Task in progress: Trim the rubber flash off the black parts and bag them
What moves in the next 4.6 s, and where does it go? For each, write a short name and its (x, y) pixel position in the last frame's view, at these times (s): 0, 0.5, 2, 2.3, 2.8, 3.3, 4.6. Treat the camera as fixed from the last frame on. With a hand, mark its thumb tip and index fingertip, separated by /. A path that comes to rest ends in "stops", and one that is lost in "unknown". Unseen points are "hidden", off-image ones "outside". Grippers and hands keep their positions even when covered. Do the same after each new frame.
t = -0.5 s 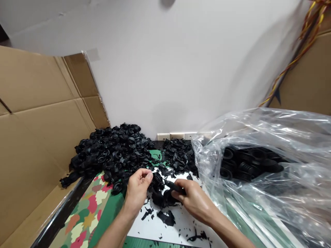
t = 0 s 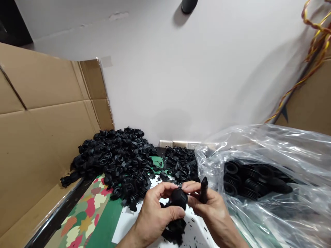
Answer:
black trimming tool: (204, 190) (191, 199) (193, 198) (186, 202) (190, 169) (192, 181) (185, 182)
black ribbed rubber part with flash: (177, 209) (169, 213) (169, 215) (169, 219) (173, 226) (168, 212) (167, 208)
left hand: (181, 212)/(180, 190) (176, 219)/(177, 197) (169, 203)/(168, 191) (175, 201)/(172, 196) (177, 217)/(176, 213) (169, 196)/(164, 188) (168, 196)/(160, 189)
right hand: (185, 197)/(186, 193) (177, 198)/(175, 200) (177, 195)/(173, 193) (175, 196)/(176, 206) (181, 172)/(182, 177) (183, 181)/(180, 180) (172, 185)/(169, 182)

